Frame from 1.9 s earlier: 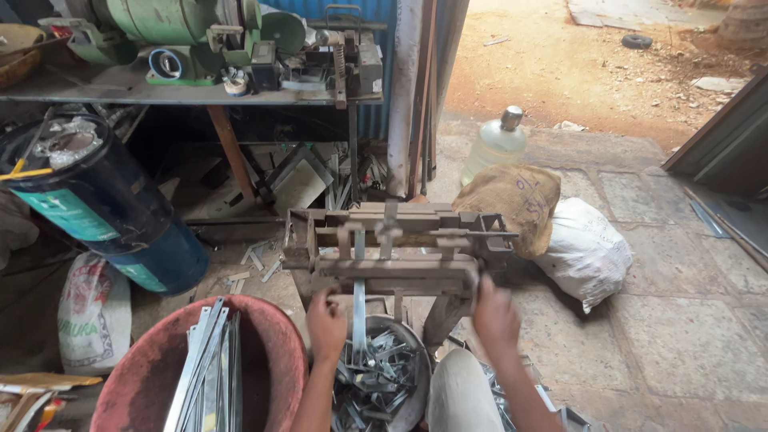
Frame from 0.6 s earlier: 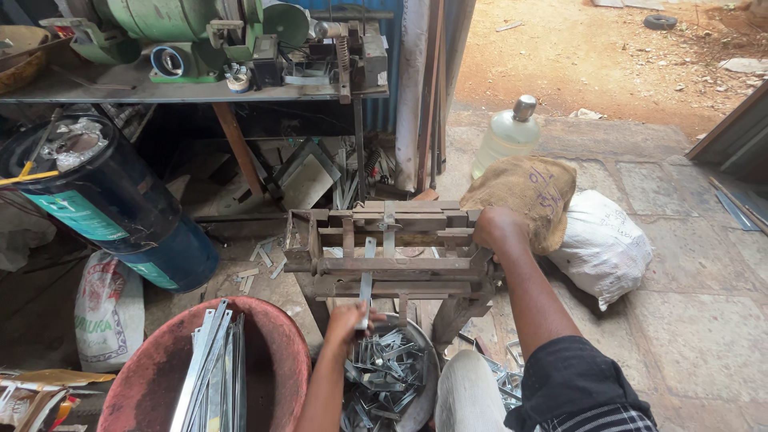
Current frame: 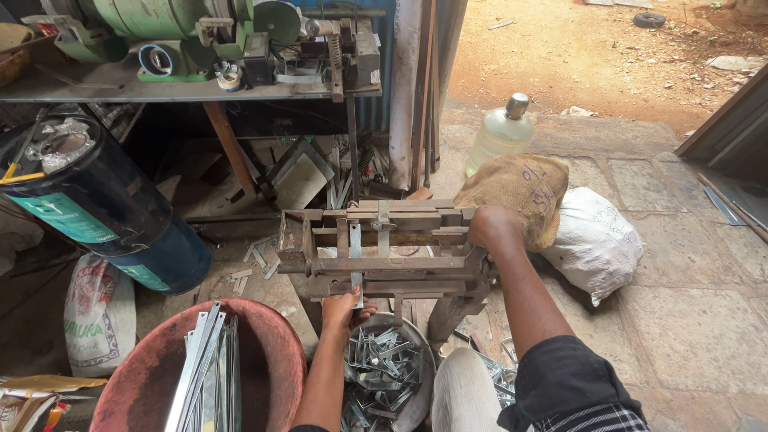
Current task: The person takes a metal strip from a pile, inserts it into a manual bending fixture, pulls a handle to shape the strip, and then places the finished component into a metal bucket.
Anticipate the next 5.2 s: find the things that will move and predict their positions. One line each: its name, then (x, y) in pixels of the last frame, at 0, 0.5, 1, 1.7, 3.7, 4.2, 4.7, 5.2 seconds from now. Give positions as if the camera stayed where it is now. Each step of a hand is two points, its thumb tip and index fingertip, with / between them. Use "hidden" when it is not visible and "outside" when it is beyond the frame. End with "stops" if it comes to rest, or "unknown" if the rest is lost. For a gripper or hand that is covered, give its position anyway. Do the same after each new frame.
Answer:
bending fixture lever handle: (478, 254) (481, 293) (481, 254) (476, 243) hidden hidden hidden (480, 250)
galvanized metal strip: (356, 264) (365, 281) (361, 268) (371, 353) hidden hidden hidden hidden
left hand: (357, 286)/(365, 298) (338, 287)/(350, 296) (363, 281)/(369, 295) (389, 367)/(381, 353) outside outside unknown
right hand: (482, 234)/(486, 236) (477, 313)/(488, 305) (481, 238)/(486, 238) (480, 228)/(485, 233) unknown

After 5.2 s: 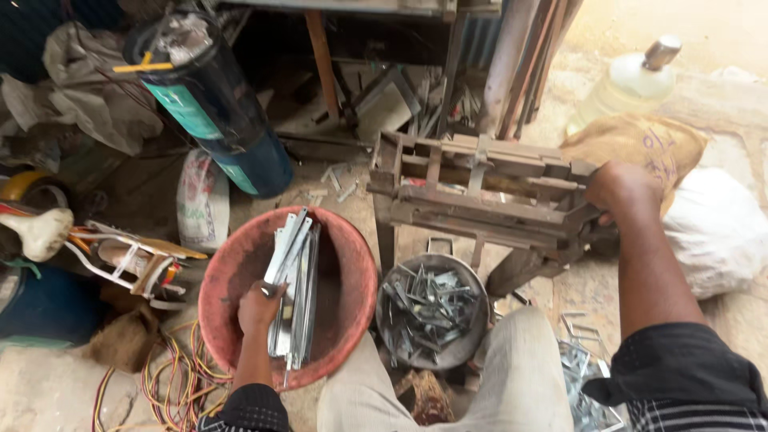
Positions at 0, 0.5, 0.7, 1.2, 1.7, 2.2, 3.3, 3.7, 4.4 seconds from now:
galvanized metal strip: (286, 250) (284, 284) (298, 287) (426, 272) (433, 223) (432, 221) (426, 230) (422, 268) (439, 211)
left hand: (285, 286)/(263, 284) (283, 324)/(268, 322) (279, 317)/(269, 315) (420, 293)/(428, 296) (430, 242)/(438, 249) (430, 239)/(437, 245) (428, 244)/(422, 237) (425, 285)/(432, 289) (439, 232)/(440, 247)

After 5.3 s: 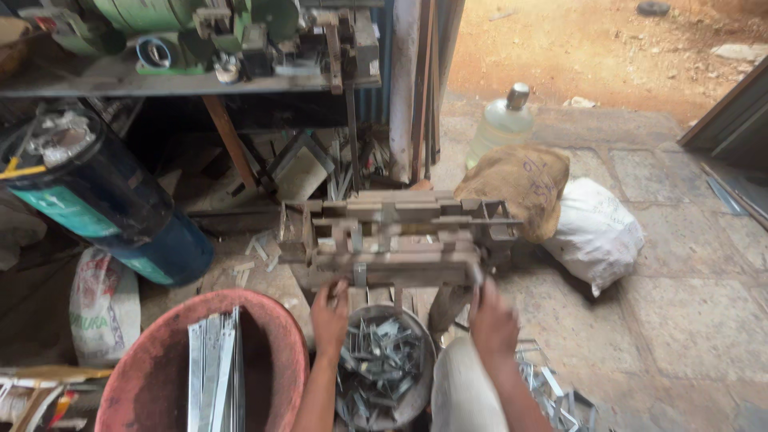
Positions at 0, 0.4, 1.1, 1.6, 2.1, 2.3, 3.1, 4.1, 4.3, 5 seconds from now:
bending fixture lever handle: (476, 281) (475, 237) (476, 236) (475, 239) (474, 238) (475, 238) (476, 245) (473, 247) (474, 246) (478, 287)
galvanized metal strip: (359, 271) (357, 259) (366, 333) hidden hidden hidden hidden hidden hidden hidden
galvanized metal strip: hidden hidden hidden hidden (214, 380) (214, 388) (353, 330) (358, 271) (358, 270) (364, 302)
left hand: (343, 283)/(341, 279) (356, 276)/(358, 291) (376, 359)/(373, 336) (268, 361)/(260, 353) (229, 400)/(200, 400) (192, 404)/(185, 407) (356, 330)/(362, 324) (357, 289)/(368, 293) (357, 287)/(368, 291) (334, 308)/(336, 299)
right hand: (476, 288)/(485, 280) (477, 223)/(484, 233) (479, 222)/(484, 229) (481, 220)/(487, 225) (479, 223)/(485, 230) (480, 222)/(484, 229) (481, 221)/(487, 228) (478, 225)/(482, 219) (479, 226)/(480, 221) (479, 302)/(485, 298)

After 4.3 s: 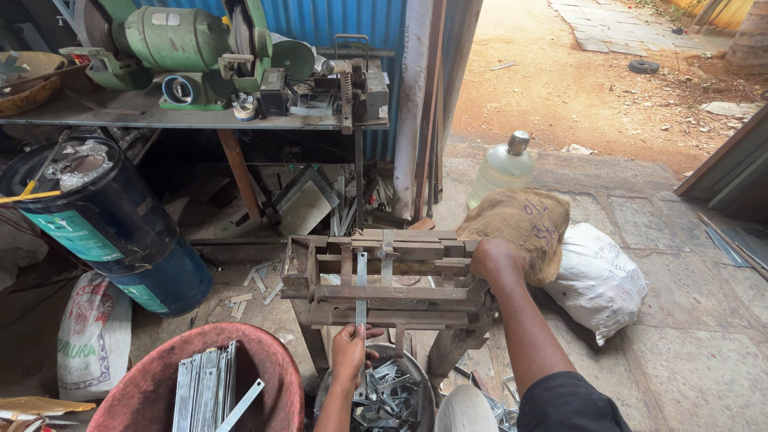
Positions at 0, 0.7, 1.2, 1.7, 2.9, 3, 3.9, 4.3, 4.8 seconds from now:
bending fixture lever handle: (479, 287) (483, 328) (481, 288) (479, 289) (479, 291) (484, 290) (484, 281) stops
galvanized metal strip: (361, 307) (367, 340) (359, 301) (350, 356) (363, 292) (362, 292) (366, 289) (379, 402) (358, 385)
left hand: (360, 324)/(371, 329) (336, 346)/(338, 337) (364, 324)/(355, 319) (354, 380)/(362, 382) (361, 314)/(369, 328) (360, 314)/(369, 328) (367, 308)/(370, 319) (375, 418)/(370, 415) (378, 403)/(367, 378)
right hand: (483, 266)/(484, 262) (484, 345)/(490, 341) (486, 265)/(490, 267) (484, 266)/(488, 259) (486, 267)/(489, 261) (488, 275)/(492, 275) (487, 263)/(492, 272) (485, 261)/(490, 266) (484, 262)/(489, 264)

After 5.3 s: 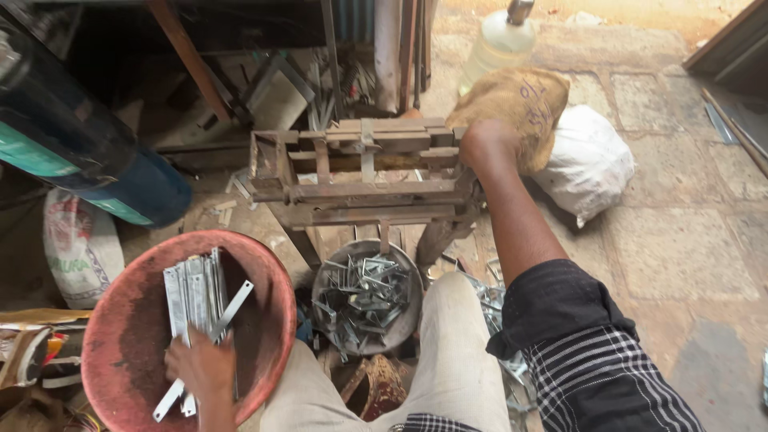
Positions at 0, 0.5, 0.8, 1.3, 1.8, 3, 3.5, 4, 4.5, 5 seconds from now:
bending fixture lever handle: (467, 176) (466, 181) (465, 181) (464, 184) (465, 181) (466, 182) (464, 182) (464, 182) (462, 181) (464, 216)
galvanized metal strip: (206, 348) (197, 359) (327, 287) (337, 270) (337, 211) (326, 187) (321, 264) (334, 203) (333, 195) (335, 211)
left hand: (232, 329)/(199, 321) (210, 335)/(213, 335) (327, 290)/(335, 290) (341, 282)/(347, 277) (340, 221)/(352, 234) (349, 226)/(340, 214) (333, 278)/(343, 280) (341, 224)/(351, 236) (341, 212)/(348, 231) (327, 217)/(344, 234)
right hand: (475, 149)/(479, 141) (474, 148)/(476, 141) (474, 149)/(477, 144) (474, 155)/(477, 148) (475, 150)/(478, 146) (473, 162)/(475, 167) (472, 158)/(476, 150) (471, 158)/(477, 151) (472, 158)/(478, 150) (469, 228)/(477, 231)

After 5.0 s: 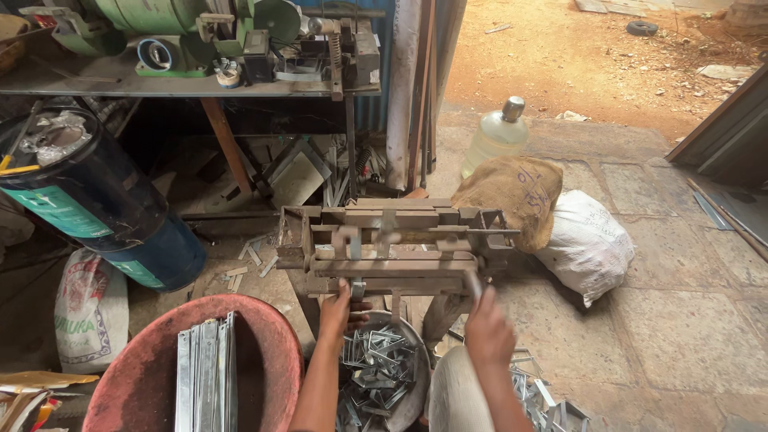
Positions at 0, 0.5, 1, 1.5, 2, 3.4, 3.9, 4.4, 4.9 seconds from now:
bending fixture lever handle: (473, 286) (477, 259) (474, 250) (474, 248) (470, 251) stops
galvanized metal strip: (356, 278) (355, 258) (373, 361) (369, 350) hidden hidden hidden hidden hidden
galvanized metal strip: hidden hidden hidden hidden hidden (199, 371) (204, 355) (353, 334) (353, 284)
left hand: (344, 284)/(358, 301) (351, 276)/(350, 273) (372, 377)/(365, 379) (382, 371)/(379, 349) (299, 360)/(292, 356) (205, 394)/(198, 394) (226, 386)/(213, 371) (356, 350)/(350, 329) (356, 296)/(363, 299)
right hand: (478, 297)/(485, 301) (478, 253)/(482, 249) (482, 224)/(486, 216) (483, 222)/(487, 217) (477, 220)/(485, 216) (467, 225)/(481, 212) (469, 223)/(478, 214) stops

